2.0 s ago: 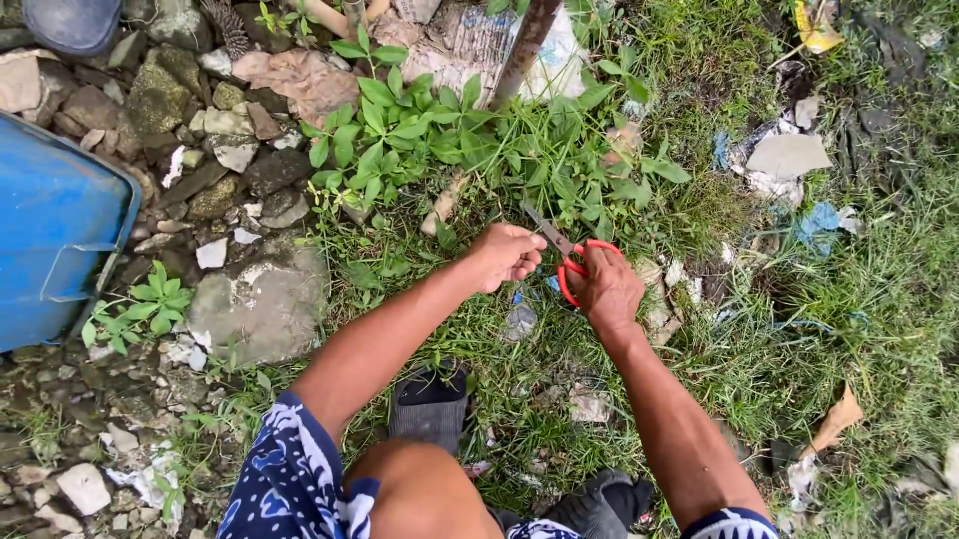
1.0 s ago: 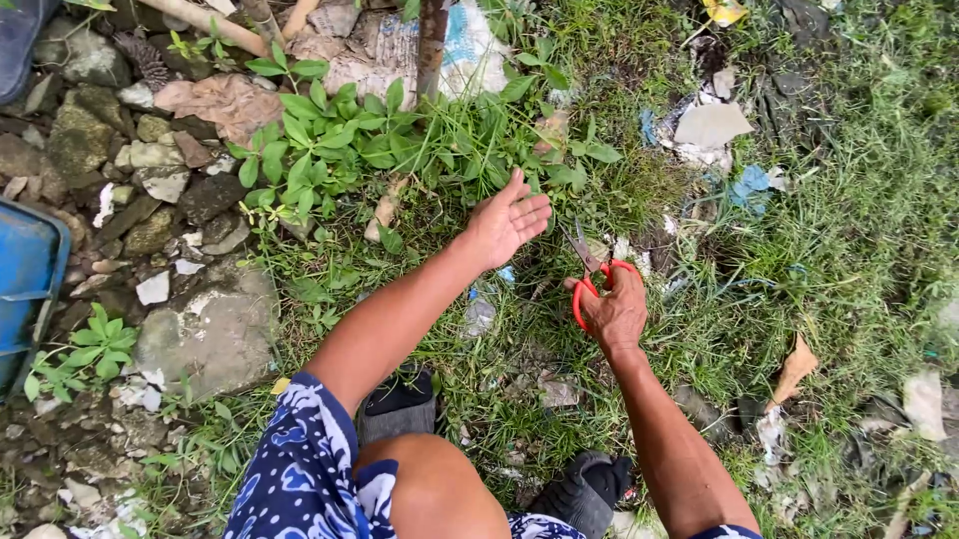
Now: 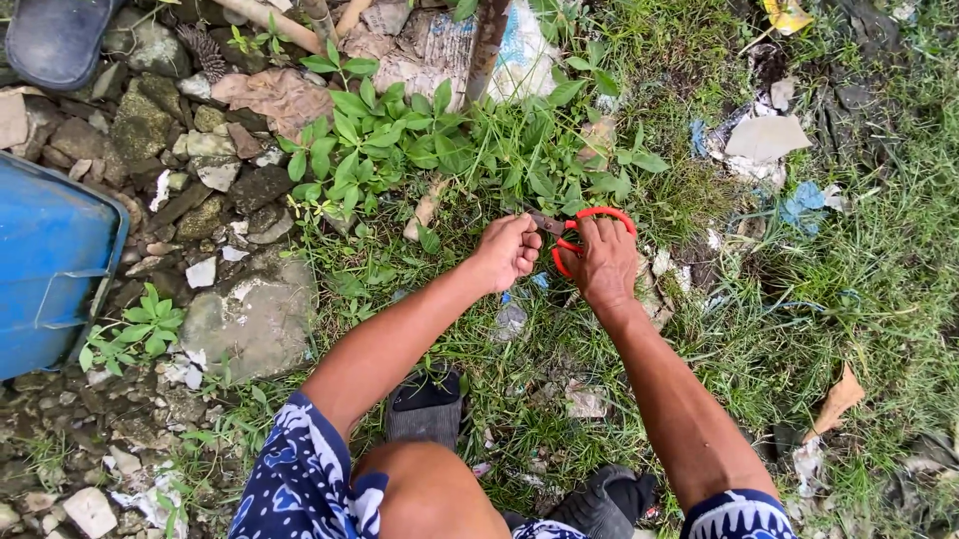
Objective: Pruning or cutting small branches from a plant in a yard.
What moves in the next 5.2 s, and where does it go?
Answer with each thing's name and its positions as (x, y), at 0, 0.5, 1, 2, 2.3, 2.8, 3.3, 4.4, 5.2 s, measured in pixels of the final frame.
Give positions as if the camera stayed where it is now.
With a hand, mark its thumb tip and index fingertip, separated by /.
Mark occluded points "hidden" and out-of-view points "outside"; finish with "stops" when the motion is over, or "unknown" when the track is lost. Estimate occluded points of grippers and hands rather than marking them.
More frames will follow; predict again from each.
red-handled scissors: (569, 231) (585, 258) (588, 264) (540, 228) (537, 239) (586, 262) (564, 274) (549, 266) (559, 266)
left hand: (526, 216)/(532, 229) (523, 273)/(524, 282) (498, 216)/(490, 226) (496, 221)/(491, 238) (498, 235)/(487, 251) (474, 240)/(465, 254) (488, 234)/(489, 202) (491, 236)/(493, 218) (470, 236)/(456, 250)
right hand: (562, 253)/(579, 221) (576, 276)/(597, 266) (565, 285)/(601, 268) (534, 249)/(553, 216) (535, 254)/(553, 236) (565, 278)/(595, 273) (551, 297)/(583, 275) (544, 287)/(563, 259) (532, 289)/(571, 273)

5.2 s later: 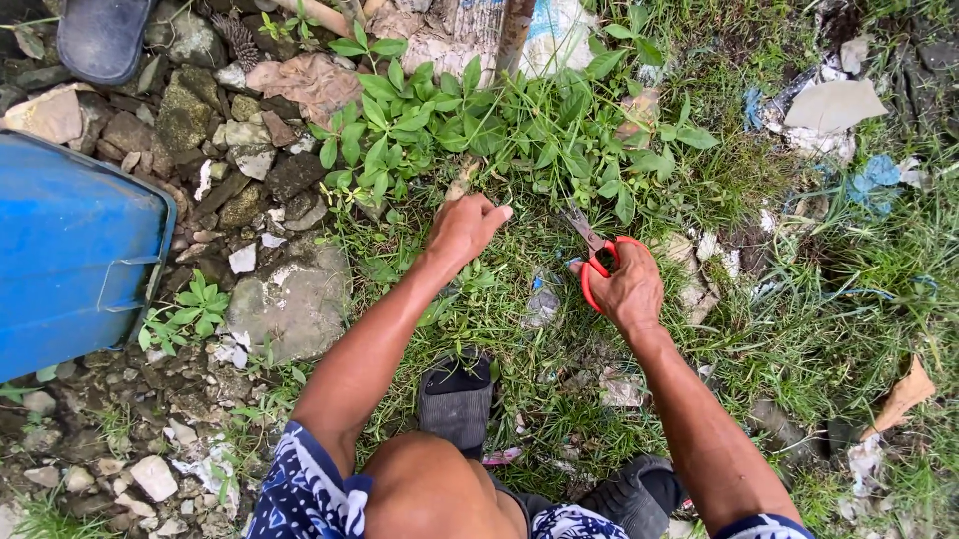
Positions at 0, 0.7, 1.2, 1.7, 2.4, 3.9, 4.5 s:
red-handled scissors: (599, 247) (565, 236) (533, 223) (522, 216) (540, 218) (502, 188) (498, 203)
left hand: (507, 214)/(492, 228) (439, 203)/(442, 203) (459, 174)/(438, 152) (434, 184)/(426, 173) (469, 273)/(471, 263) (447, 169)/(451, 163) (444, 171)/(452, 168)
right hand: (570, 270)/(611, 254) (548, 261)/(582, 239) (523, 248)/(553, 218) (513, 239)/(538, 212) (535, 238)/(555, 211) (501, 212)/(521, 177) (500, 221)/(523, 209)

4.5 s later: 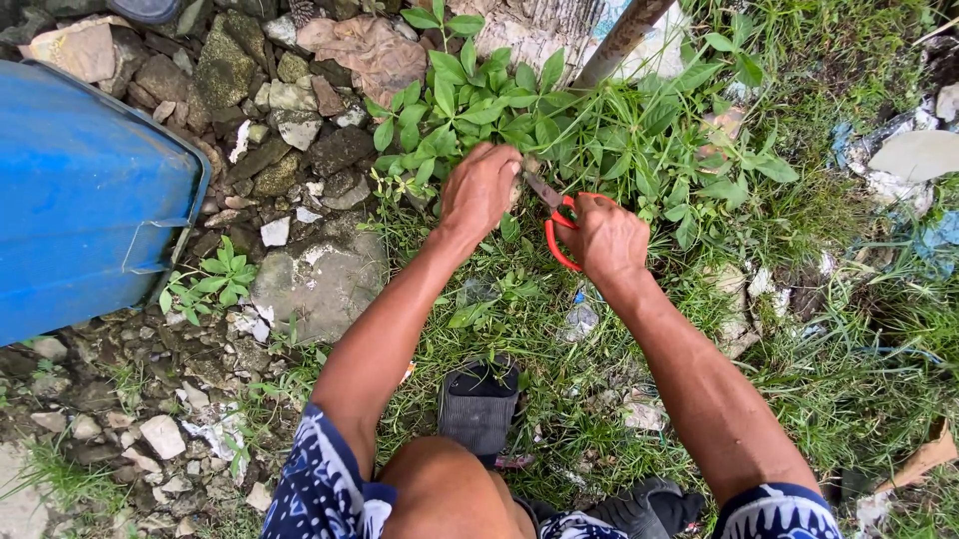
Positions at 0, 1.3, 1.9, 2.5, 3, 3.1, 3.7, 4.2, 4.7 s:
red-handled scissors: (559, 205) (711, 297) (781, 302) (715, 264) (751, 261) (804, 274) (848, 283) (766, 302) (757, 305)
left hand: (509, 166)/(517, 162) (632, 242)/(621, 240) (642, 226)/(632, 218) (638, 195)/(644, 197) (702, 247)/(703, 239) (713, 291)/(715, 288) (665, 327)/(673, 334) (663, 276)/(663, 251) (671, 277)/(672, 257)
right hand: (558, 225)/(584, 216) (689, 312)/(728, 301) (765, 318)/(805, 296) (703, 284)/(738, 258) (745, 273)/(773, 267) (804, 287)/(831, 279) (846, 300)/(876, 276) (759, 320)/(792, 288) (754, 323)/(778, 292)

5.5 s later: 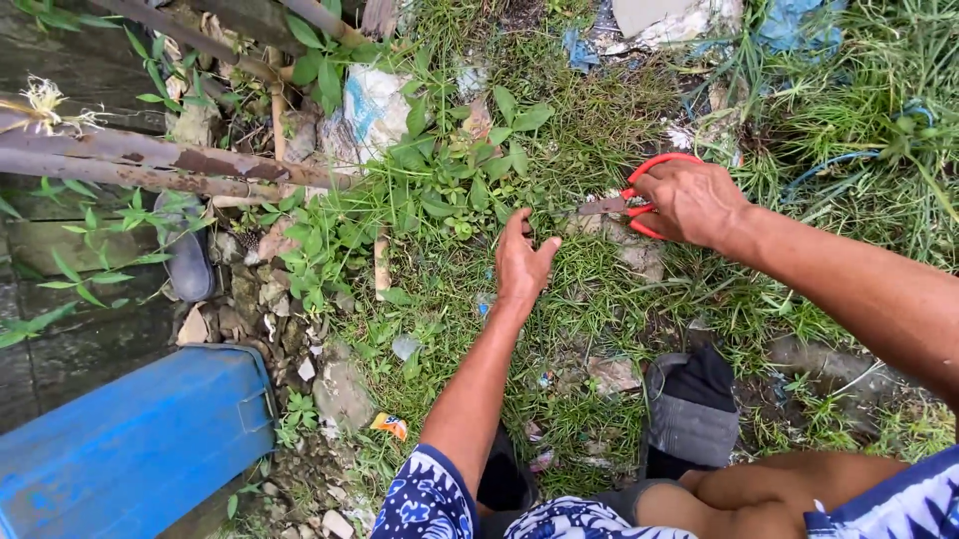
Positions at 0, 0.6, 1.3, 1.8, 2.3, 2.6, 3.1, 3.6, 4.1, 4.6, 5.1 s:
red-handled scissors: (626, 205) (602, 214) (615, 218) (557, 235) (599, 215) (597, 211) (590, 230) (551, 241) (560, 250) (565, 235) (549, 243)
left hand: (553, 238)/(525, 209) (530, 242)/(510, 213) (515, 238)/(491, 209) (515, 245)/(495, 219) (474, 280)/(474, 259) (516, 264)/(488, 231) (494, 249)/(471, 225) (492, 248)/(464, 223) (477, 256)/(457, 236) (502, 277)/(489, 234) (487, 268)/(481, 227)
right hand: (641, 219)/(642, 186) (617, 232)/(616, 191) (628, 229)/(634, 200) (575, 245)/(575, 215) (608, 228)/(621, 198) (599, 240)/(616, 191) (599, 252)/(603, 202) (560, 263)/(564, 214) (569, 265)/(579, 240) (572, 258)/(574, 207) (563, 263)/(564, 221)

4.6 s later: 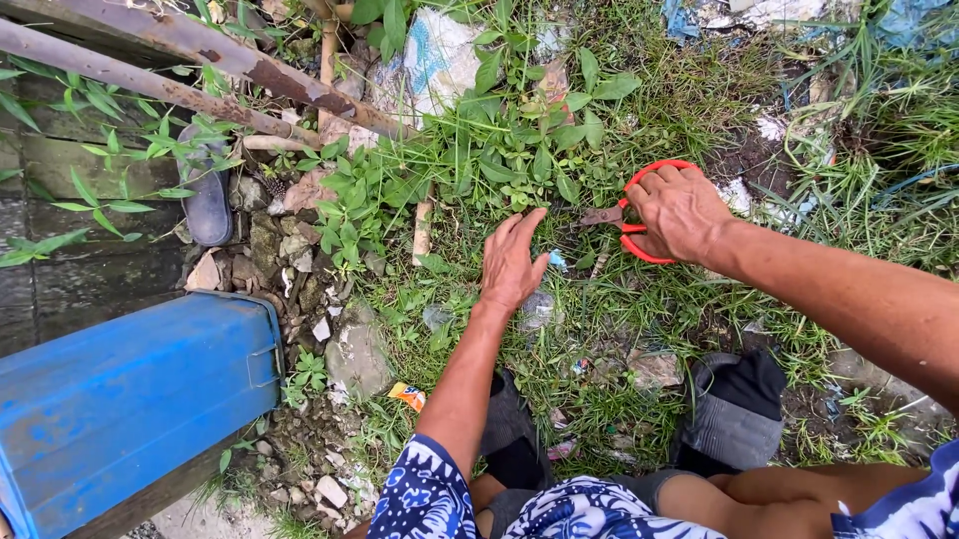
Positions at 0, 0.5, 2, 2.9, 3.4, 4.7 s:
red-handled scissors: (622, 216) (604, 222) (621, 219) (612, 254) (589, 238) (651, 236)
left hand: (544, 252)/(538, 206) (530, 241)/(531, 197) (548, 256)/(529, 210) (528, 244)/(518, 215) (534, 247)/(522, 216) (561, 225)/(549, 178)
right hand: (626, 241)/(636, 187) (616, 245)/(623, 201) (623, 245)/(640, 198) (626, 256)/(637, 237) (603, 249)/(604, 216) (651, 254)/(674, 220)

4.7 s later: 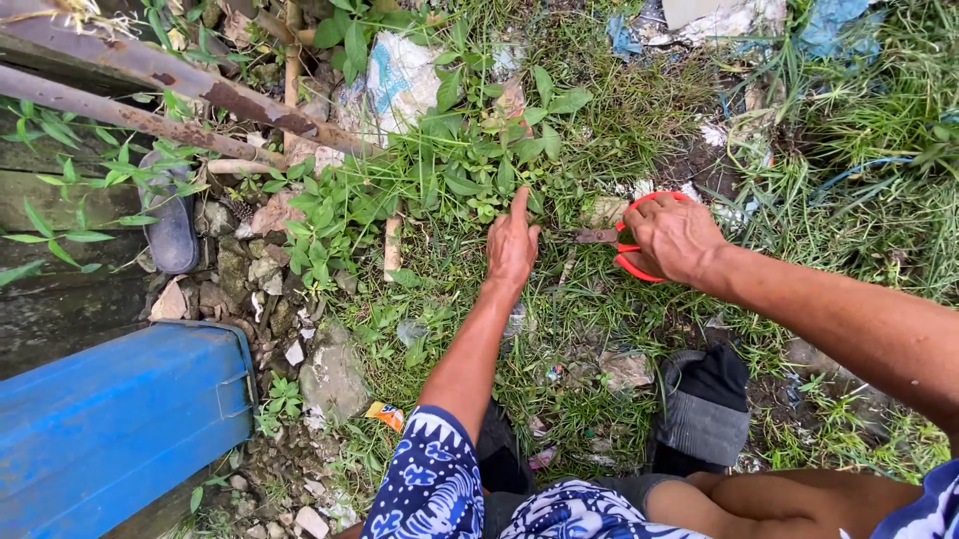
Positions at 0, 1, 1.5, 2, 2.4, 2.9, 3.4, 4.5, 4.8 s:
red-handled scissors: (619, 237) (563, 225) (577, 247) (565, 214) (580, 246) (665, 190) (709, 165) (622, 182) (673, 173)
left hand: (534, 231)/(519, 186) (512, 235)/(485, 202) (498, 238)/(478, 209) (495, 260)/(474, 212) (484, 251)/(471, 208) (563, 219)/(532, 177) (581, 171)/(567, 128) (562, 192)/(538, 163) (559, 235)/(560, 218)
right hand: (621, 255)/(639, 220) (572, 237)/(572, 201) (585, 251)/(596, 229) (567, 236)/(586, 197) (586, 253)/(604, 228) (669, 217)/(687, 171) (702, 192)/(736, 149) (639, 190)/(648, 167) (679, 190)/(693, 150)

